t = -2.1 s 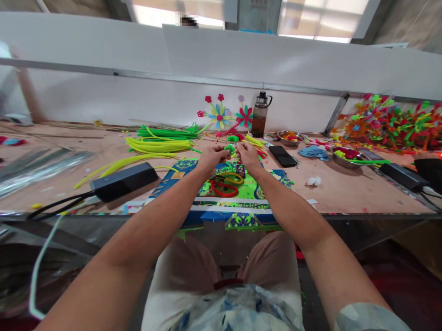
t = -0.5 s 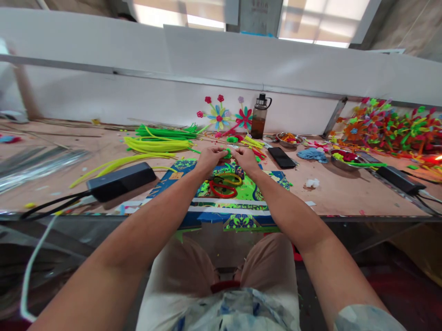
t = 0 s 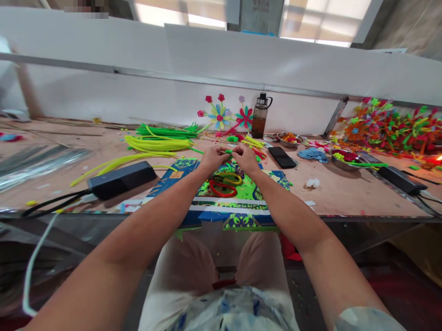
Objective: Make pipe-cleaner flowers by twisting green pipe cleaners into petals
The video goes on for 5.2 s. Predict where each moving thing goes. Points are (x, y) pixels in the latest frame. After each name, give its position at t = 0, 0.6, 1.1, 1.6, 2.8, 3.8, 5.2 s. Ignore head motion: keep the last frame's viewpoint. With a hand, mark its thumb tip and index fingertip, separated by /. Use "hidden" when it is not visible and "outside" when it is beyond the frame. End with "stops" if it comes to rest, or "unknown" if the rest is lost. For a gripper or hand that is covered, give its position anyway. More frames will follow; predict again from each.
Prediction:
right hand: (233, 155)/(233, 155) (234, 155)/(235, 157) (235, 158)/(235, 159) (233, 153)/(233, 153) (247, 152)/(244, 153) (235, 151)/(234, 151) (230, 152)/(231, 154)

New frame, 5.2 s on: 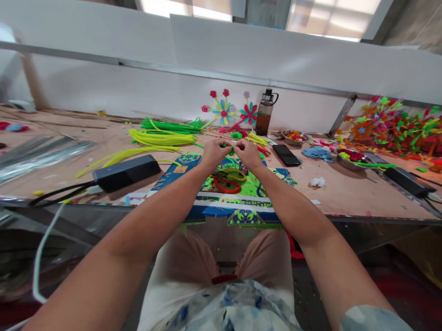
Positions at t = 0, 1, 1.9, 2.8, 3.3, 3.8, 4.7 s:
right hand: (235, 148)/(235, 151) (240, 147)/(239, 147) (235, 148)/(235, 150) (245, 128)/(237, 124) unknown

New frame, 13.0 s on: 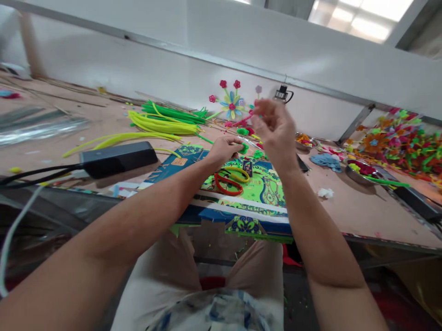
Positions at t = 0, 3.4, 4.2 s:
right hand: (254, 121)/(261, 101) (289, 96)/(292, 66) (246, 148)/(244, 147)

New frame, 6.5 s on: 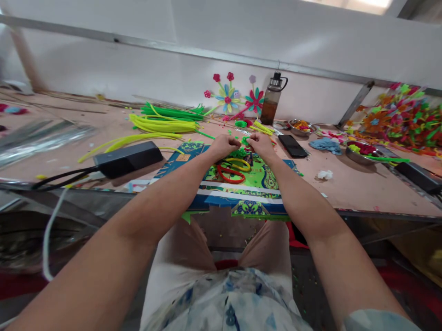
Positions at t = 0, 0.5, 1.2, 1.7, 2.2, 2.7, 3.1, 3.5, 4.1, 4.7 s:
green pipe-cleaner stem with flower head: (244, 142) (240, 138) (240, 134) stops
left hand: (240, 149)/(242, 148) (242, 139)/(240, 141) (245, 135)/(242, 137) (248, 138)/(245, 139) (246, 133)/(242, 135) (243, 136)/(242, 136) (243, 136)/(241, 135) (243, 136)/(243, 135) stops
right hand: (247, 141)/(248, 145) (244, 137)/(243, 143) (243, 135)/(243, 136) (246, 137)/(245, 138) (244, 134)/(242, 135) (244, 135)/(242, 136) (245, 136)/(245, 137) (244, 136)/(243, 138) (243, 136)/(243, 135) (247, 134)/(247, 136)

